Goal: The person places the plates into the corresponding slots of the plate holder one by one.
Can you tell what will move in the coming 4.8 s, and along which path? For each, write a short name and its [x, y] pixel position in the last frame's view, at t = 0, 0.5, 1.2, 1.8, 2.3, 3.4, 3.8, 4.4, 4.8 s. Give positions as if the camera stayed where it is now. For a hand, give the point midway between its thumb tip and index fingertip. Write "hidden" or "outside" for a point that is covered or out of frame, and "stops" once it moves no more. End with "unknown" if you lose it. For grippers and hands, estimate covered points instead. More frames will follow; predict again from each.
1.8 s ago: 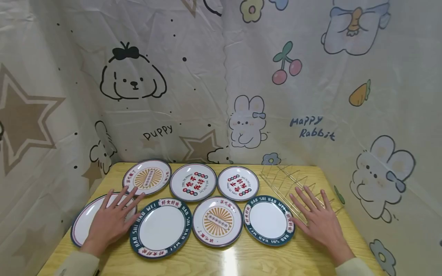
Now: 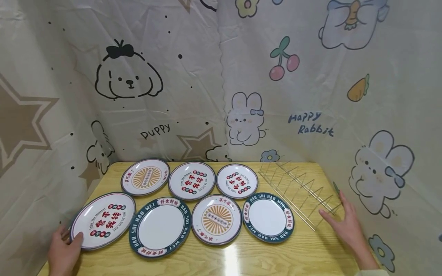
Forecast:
white plate with red characters: [103, 220] [103, 220] [103, 220] [102, 220] [102, 216] [125, 192] [157, 184] [200, 170] [214, 162]
left hand: [73, 227] [75, 231] [77, 230] [76, 229] [77, 222] [101, 200] [134, 192] [179, 178] [195, 170]

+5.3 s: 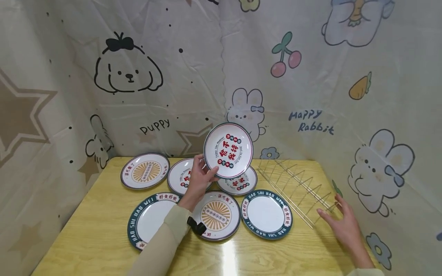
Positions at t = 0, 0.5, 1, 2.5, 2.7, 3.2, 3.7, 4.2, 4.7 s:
white plate with red characters: [229, 150] [245, 147] [256, 146] [267, 150] [267, 152] [268, 153] stops
left hand: [214, 160] [232, 155] [244, 153] [253, 155] [253, 156] [254, 157] stops

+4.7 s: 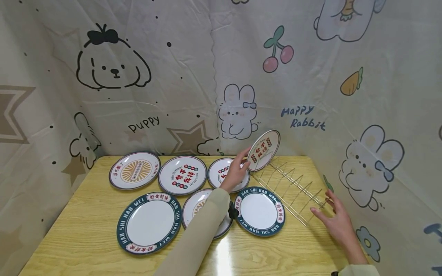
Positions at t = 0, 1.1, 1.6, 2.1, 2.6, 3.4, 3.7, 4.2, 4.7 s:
white plate with orange sunburst: [135, 170] [135, 170] [135, 170] [135, 170] [135, 170] [133, 171] [130, 169] [121, 161] [123, 156]
left hand: [249, 153] [187, 148] [137, 155] [113, 166] [111, 173] [112, 176] [111, 175] [103, 169] [104, 170]

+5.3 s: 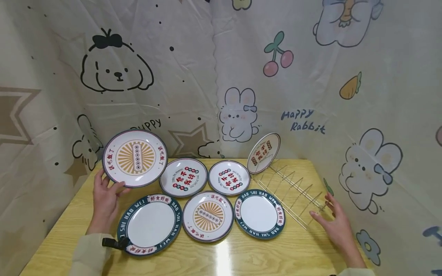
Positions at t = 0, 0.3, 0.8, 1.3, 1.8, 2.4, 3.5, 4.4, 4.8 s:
white plate with orange sunburst: [135, 158] [140, 158] [154, 160] [172, 164] [186, 167] [205, 168] [242, 167] [256, 165] [259, 163]
left hand: [119, 171] [124, 172] [140, 174] [159, 178] [172, 182] [190, 183] [227, 178] [243, 175] [245, 173]

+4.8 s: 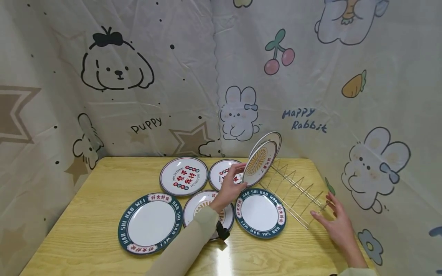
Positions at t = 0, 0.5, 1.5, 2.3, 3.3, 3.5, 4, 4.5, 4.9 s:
white plate with orange sunburst: [260, 163] [262, 161] [267, 159] [269, 157] stops
left hand: [246, 172] [248, 170] [253, 165] [254, 164] [255, 165] [255, 165] [253, 167] [241, 167] [208, 170]

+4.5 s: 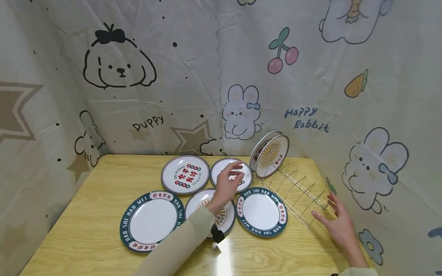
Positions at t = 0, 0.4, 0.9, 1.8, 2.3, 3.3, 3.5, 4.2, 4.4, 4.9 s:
white plate with teal rim: [153, 221] [153, 221] [153, 221] [153, 221] [151, 223] [147, 222] [145, 218] [154, 196] [157, 195] [167, 186]
left hand: [243, 166] [210, 168] [160, 181] [129, 204] [130, 212] [126, 212] [122, 210] [133, 202] [136, 202] [145, 196]

